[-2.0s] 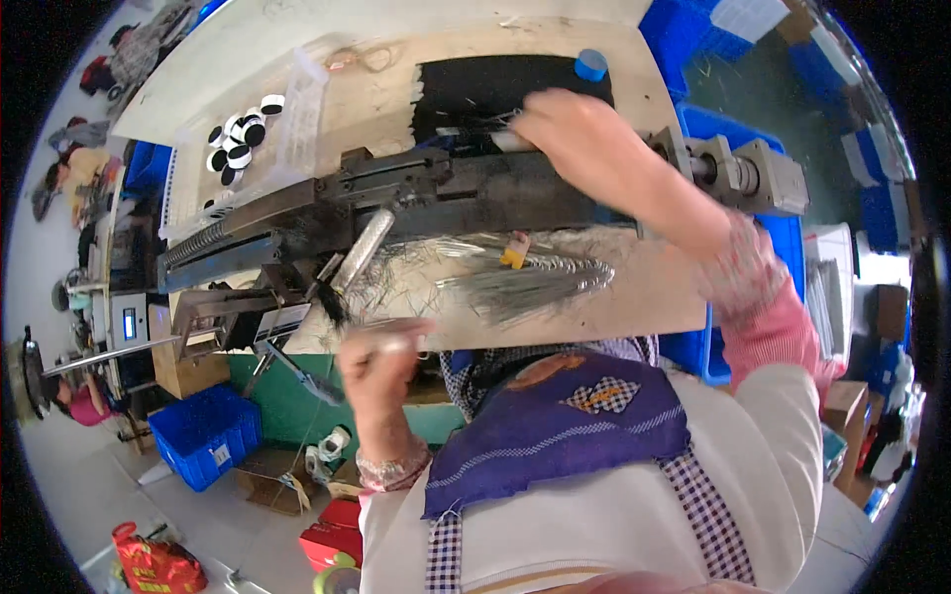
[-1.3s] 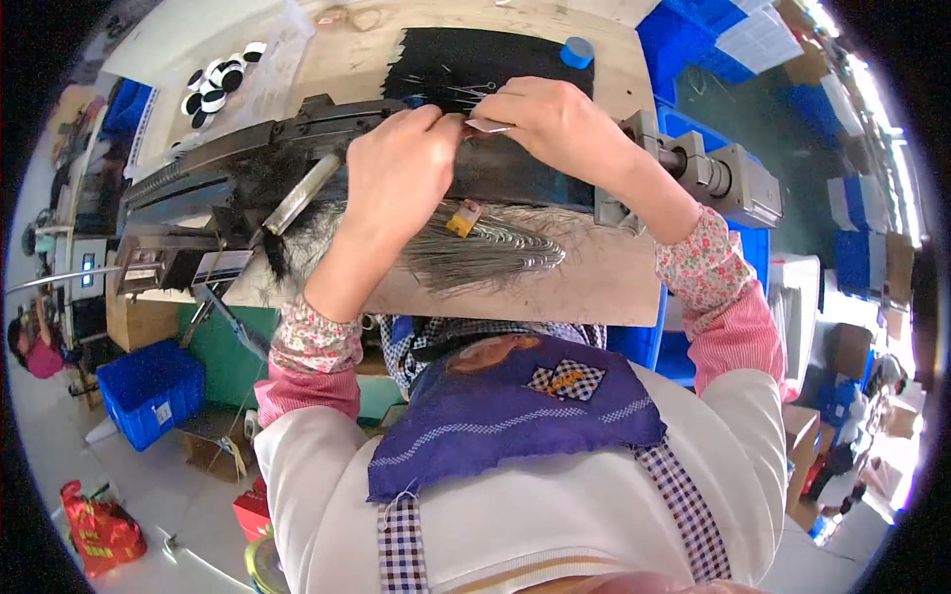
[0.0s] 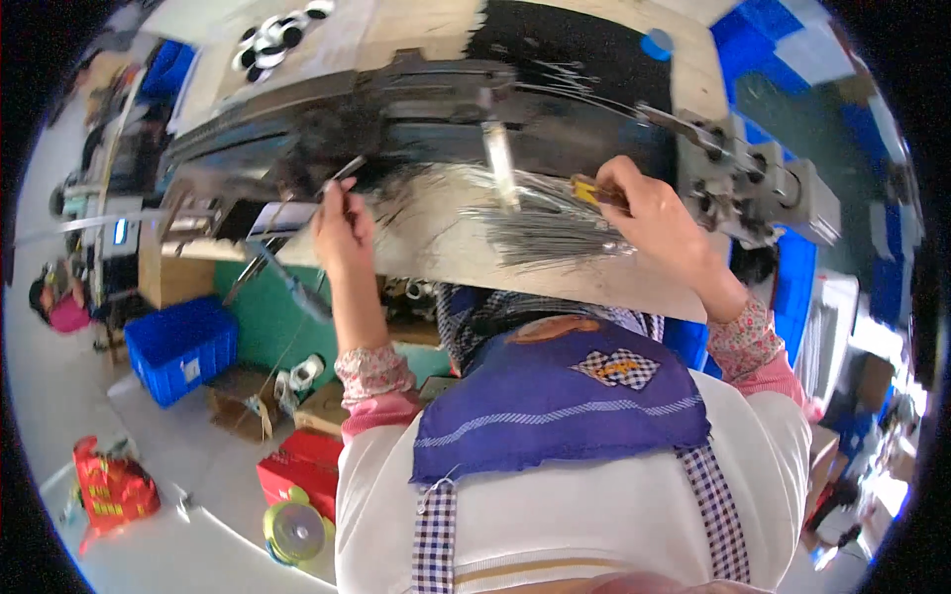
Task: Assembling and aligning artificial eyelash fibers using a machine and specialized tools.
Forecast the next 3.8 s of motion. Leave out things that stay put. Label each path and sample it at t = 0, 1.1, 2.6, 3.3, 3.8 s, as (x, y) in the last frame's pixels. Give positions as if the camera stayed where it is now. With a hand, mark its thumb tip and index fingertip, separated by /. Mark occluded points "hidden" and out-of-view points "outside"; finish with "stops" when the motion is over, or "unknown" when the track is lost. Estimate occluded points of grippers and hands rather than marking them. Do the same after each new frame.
small yellow slotted holder: (594, 192) (544, 95) (553, 88) (541, 86) (581, 113)
left hand: (327, 185)/(348, 182) (554, 100)/(571, 117) (485, 92)/(553, 88) (465, 95)/(538, 100) (542, 111)/(564, 109)
right hand: (601, 200)/(603, 180) (566, 91)/(550, 77) (596, 85)/(580, 71) (576, 109)/(578, 94) (625, 225)/(614, 203)

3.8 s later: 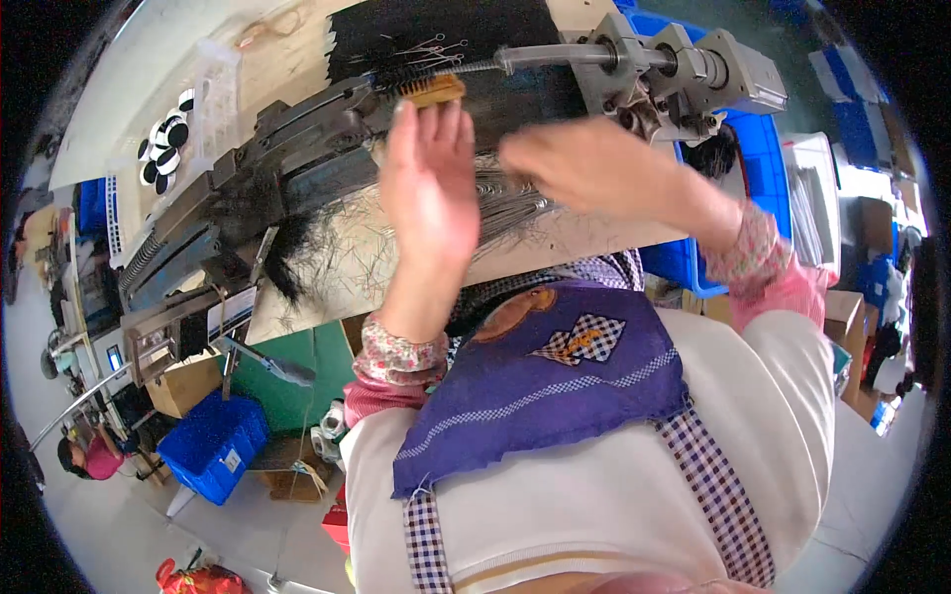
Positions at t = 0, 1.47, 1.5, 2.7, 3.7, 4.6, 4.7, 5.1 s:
small yellow slotted holder: (432, 92) (472, 110) (472, 110) (472, 110) hidden (621, 142) (620, 91) (439, 14)
flat grey metal plate: hidden hidden hidden (420, 62) (407, 138) hidden hidden hidden
silver clamp lever: (393, 170) (393, 170) (393, 170) (393, 170) (393, 182) (373, 181) stops
U-shaped wire: (464, 67) (447, 69) (440, 64) hidden hidden hidden hidden hidden
U-shaped wire: hidden hidden hidden (387, 87) hidden (401, 74) stops
left hand: (399, 109)/(425, 93) (416, 206)/(434, 208) (435, 200)/(456, 205) (366, 104)/(375, 88) (392, 205)/(396, 211) (484, 76)/(500, 102) (440, 80)/(461, 99) (470, 65)/(490, 84)
right hand: (543, 179)/(520, 161) (505, 65)/(493, 52) (500, 69)/(489, 58) (419, 82)/(411, 72) (420, 116)/(401, 106) (615, 123)/(629, 115) (616, 65)/(628, 62) outside

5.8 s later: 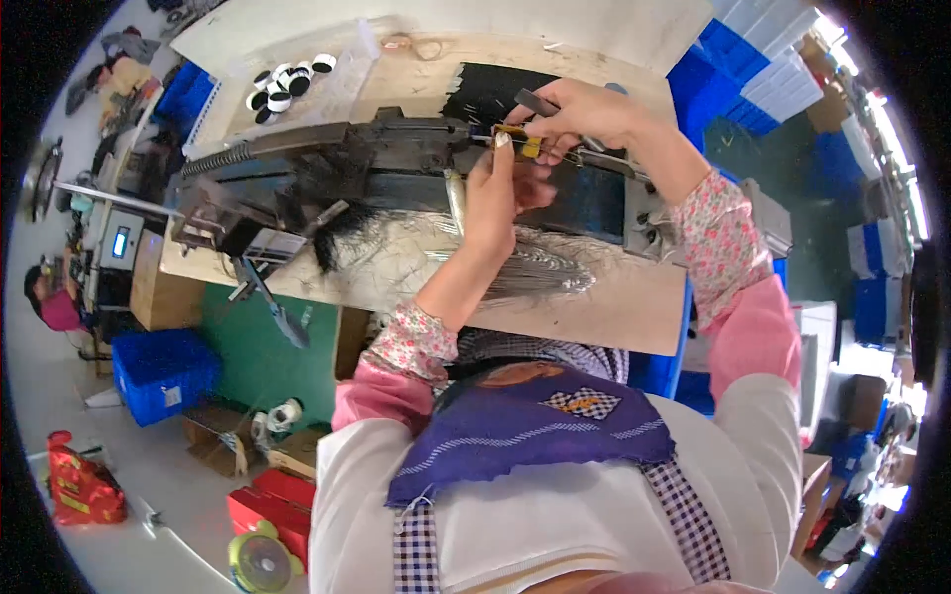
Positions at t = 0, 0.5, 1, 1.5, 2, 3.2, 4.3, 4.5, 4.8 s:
small yellow slotted holder: (519, 141) (493, 148) (504, 144) (490, 136) (501, 143) (560, 191) stops
flat grey metal plate: (535, 102) (519, 119) (501, 138) (486, 148) (514, 114) (567, 305) (553, 139) (536, 161) (537, 175)
U-shaped wire: (527, 135) (527, 135) (527, 135) (527, 135) (527, 135) (527, 135) (546, 148) hidden hidden
U-shaped wire: hidden hidden hidden hidden hidden hidden hidden (456, 159) (307, 225)
left hand: (504, 140)/(531, 158) (451, 144)/(516, 141) (451, 150)/(515, 145) (444, 141)/(511, 140) (437, 144)/(506, 143) (400, 303)/(387, 264) (490, 235)/(507, 244) (491, 189)/(512, 211) (329, 236)/(357, 231)
right hand: (526, 127)/(513, 130) (526, 167)/(508, 145) (529, 141)/(521, 133) (519, 148)/(507, 141) (534, 127)/(524, 111) (585, 300)/(579, 291) (577, 149)/(576, 139) (564, 164)/(551, 151) (564, 177)/(557, 164)

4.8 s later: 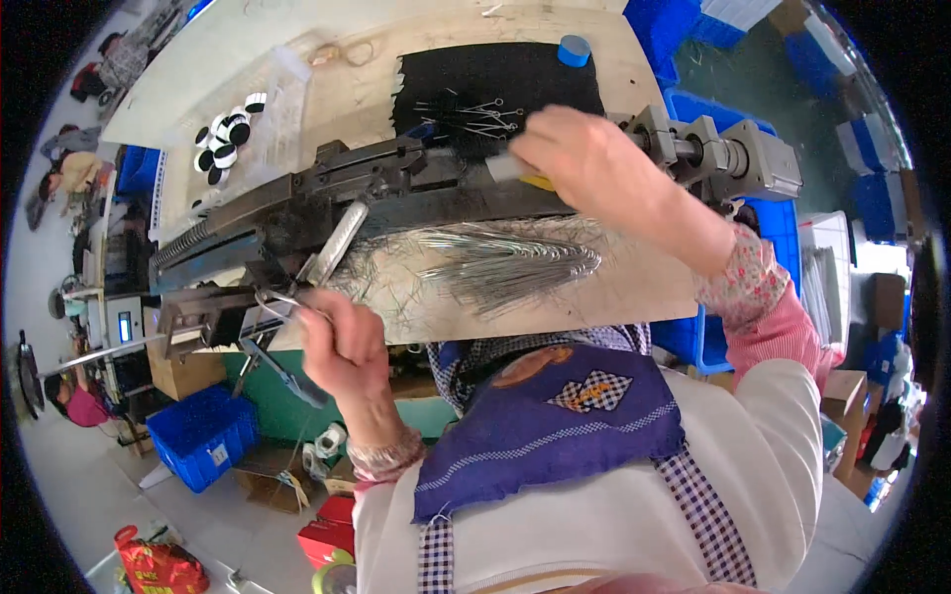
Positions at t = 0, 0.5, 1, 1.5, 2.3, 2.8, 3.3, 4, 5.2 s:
small yellow slotted holder: (539, 180) (539, 180) (539, 180) (571, 205) (615, 244) (455, 149) (491, 138) (461, 145) (465, 153)
flat grey metal plate: (507, 166) (516, 144) (431, 144) (481, 211) hidden hidden hidden (448, 137) hidden
U-shaped wire: (276, 304) (506, 151) (428, 148) (513, 139) stops
left hand: (301, 313)/(326, 299) (509, 158)/(497, 166) (350, 220)/(375, 227) (401, 256)/(406, 262) (533, 148)/(545, 175) (467, 143)/(489, 158) (441, 138)/(512, 118) (403, 166)/(468, 136) (419, 155)/(459, 158)
right hand: (538, 159)/(526, 148) (541, 148)/(543, 135) (441, 153)/(436, 135) (499, 190)/(470, 178) (609, 232)/(626, 218) (482, 136)/(457, 127) (489, 122)/(464, 103) (485, 130)/(469, 125) (516, 164)/(499, 137)

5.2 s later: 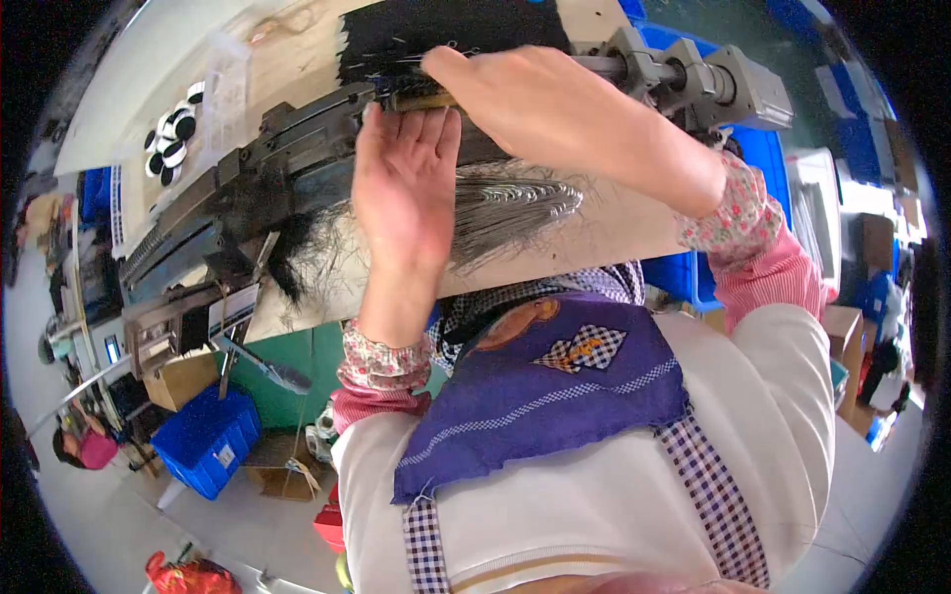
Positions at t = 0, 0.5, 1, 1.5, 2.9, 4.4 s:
small yellow slotted holder: (422, 98) (480, 112) (480, 112) (480, 112) (480, 112) (474, 106)
flat grey metal plate: hidden (565, 225) (588, 190) hidden (446, 71) hidden
blue-grey handled lever: (288, 379) (288, 379) (248, 367) (279, 376) stops
U-shaped wire: hidden hidden hidden hidden (422, 81) (454, 80)
left hand: (370, 106)/(416, 102) (394, 305)/(373, 262) (276, 357)/(238, 375) (389, 240)/(405, 227) (395, 117)/(403, 104) (254, 263)/(285, 253)
right hand: (481, 102)/(458, 75) (575, 219)/(568, 212) (591, 196)/(574, 182) (555, 82)/(546, 56) (448, 91)/(440, 70) (493, 106)/(488, 87)

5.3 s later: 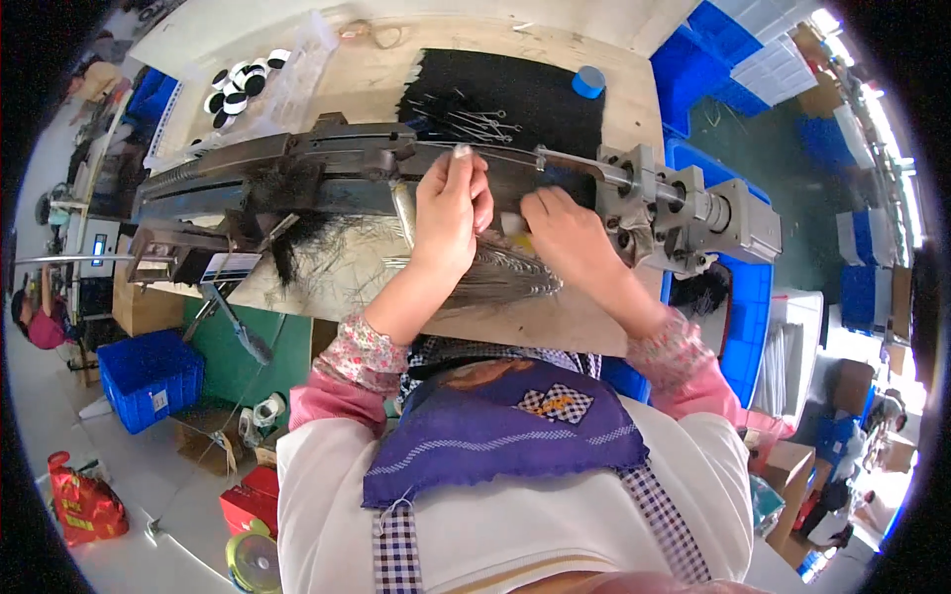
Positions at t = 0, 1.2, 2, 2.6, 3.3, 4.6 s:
small yellow slotted holder: (523, 238) (456, 144) (457, 142) (447, 140) (516, 195) (516, 195)
flat grey metal plate: (513, 224) hidden (464, 134) (498, 226) (524, 305) (531, 150)
U-shaped wire: (495, 150) (495, 150) (495, 150) (495, 150) (495, 150) (518, 135)
left hand: (471, 151)/(485, 171) (398, 148)/(472, 132) (388, 141)/(461, 135) (394, 139)/(457, 143) (475, 248)/(495, 224) (484, 233)/(501, 244)
right hand: (534, 228)/(538, 216) (484, 182)/(452, 151) (500, 134)/(490, 128) (483, 163)/(487, 151) (544, 299)/(539, 290) (552, 153)/(532, 135)

